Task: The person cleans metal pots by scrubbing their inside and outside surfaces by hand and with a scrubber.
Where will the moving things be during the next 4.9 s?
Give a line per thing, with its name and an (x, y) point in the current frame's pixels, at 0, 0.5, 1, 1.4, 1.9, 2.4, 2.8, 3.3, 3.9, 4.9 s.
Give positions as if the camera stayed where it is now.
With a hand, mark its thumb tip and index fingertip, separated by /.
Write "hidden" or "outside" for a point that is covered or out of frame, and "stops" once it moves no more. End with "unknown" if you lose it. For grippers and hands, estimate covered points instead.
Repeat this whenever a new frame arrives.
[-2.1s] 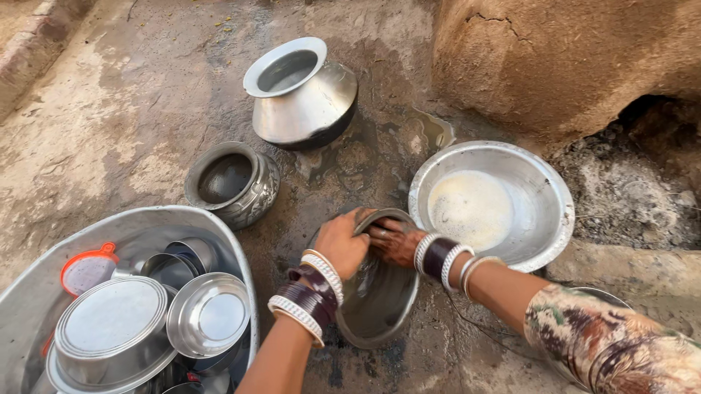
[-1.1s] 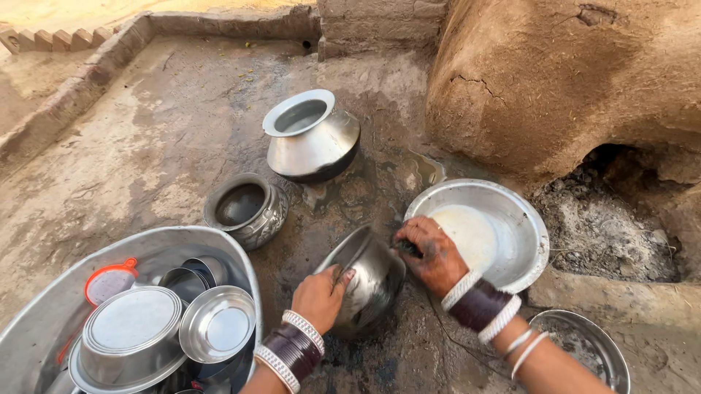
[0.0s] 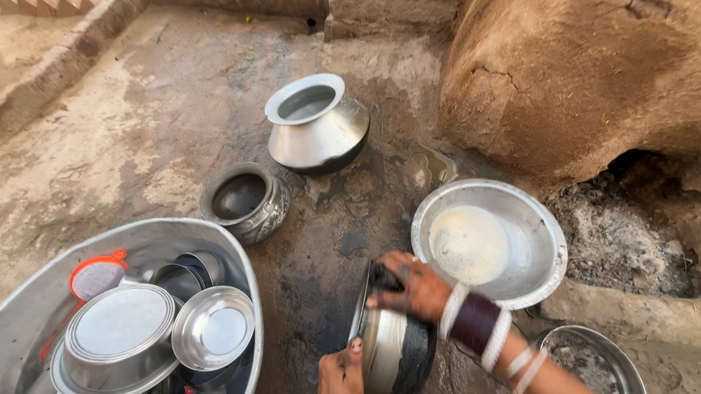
steel pot with blackened bottom: (392, 337) (390, 345) (375, 279) (351, 284) (356, 323) (357, 315) (355, 317) (347, 316) (359, 311) (346, 314)
dark scrubber: (387, 279) (413, 284) (422, 308) (427, 322) (358, 270) (386, 280) (405, 286) (374, 274) (340, 329) (358, 276)
left hand: (357, 333)/(356, 348) (368, 307)/(344, 336) (283, 272)/(305, 305) (282, 275)/(314, 303) (298, 298)/(315, 323) (289, 296)/(305, 324) (292, 290)/(297, 328) (289, 289)/(300, 323) (297, 279)/(301, 316) (287, 285)/(294, 315)
right hand: (376, 307)/(382, 265) (397, 308)/(415, 274) (427, 305)/(422, 308) (446, 305)/(448, 307) (354, 277)/(343, 258) (343, 369)/(332, 348) (410, 276)/(399, 264) (368, 272)/(362, 244) (349, 346)/(336, 303) (360, 283)/(361, 246)

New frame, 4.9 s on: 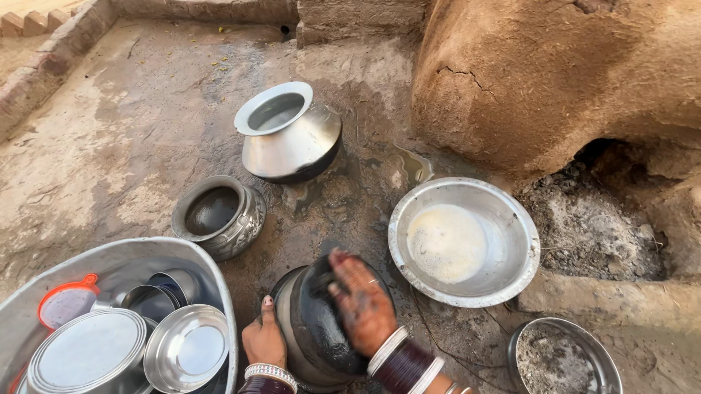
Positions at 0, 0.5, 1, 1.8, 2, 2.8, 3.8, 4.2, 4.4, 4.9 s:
steel pot with blackened bottom: (329, 323) (333, 320) (336, 324) (334, 318) (335, 316) (335, 312) (337, 311) (341, 312) (336, 311) (344, 313)
dark scrubber: (332, 285) (348, 357) (386, 284) (386, 286) (370, 339) (374, 327) (344, 335) (383, 262) (380, 330) (355, 239)
left hand: (268, 299)/(278, 328) (266, 299)/(276, 325) (271, 297)/(279, 325) (269, 297)/(275, 319) (270, 296)/(275, 318) (273, 291)/(281, 314) (271, 287)/(279, 308) (280, 285)/(290, 318) (276, 285)/(286, 313) (284, 284)/(287, 312)
right hand: (333, 291)/(333, 255) (338, 352)/(341, 313) (385, 279)/(386, 259) (391, 286)/(388, 266) (363, 338)/(368, 298) (374, 328)/(374, 291) (343, 360)/(345, 309) (385, 262)/(385, 243) (381, 330)/(389, 294) (365, 259)/(360, 239)

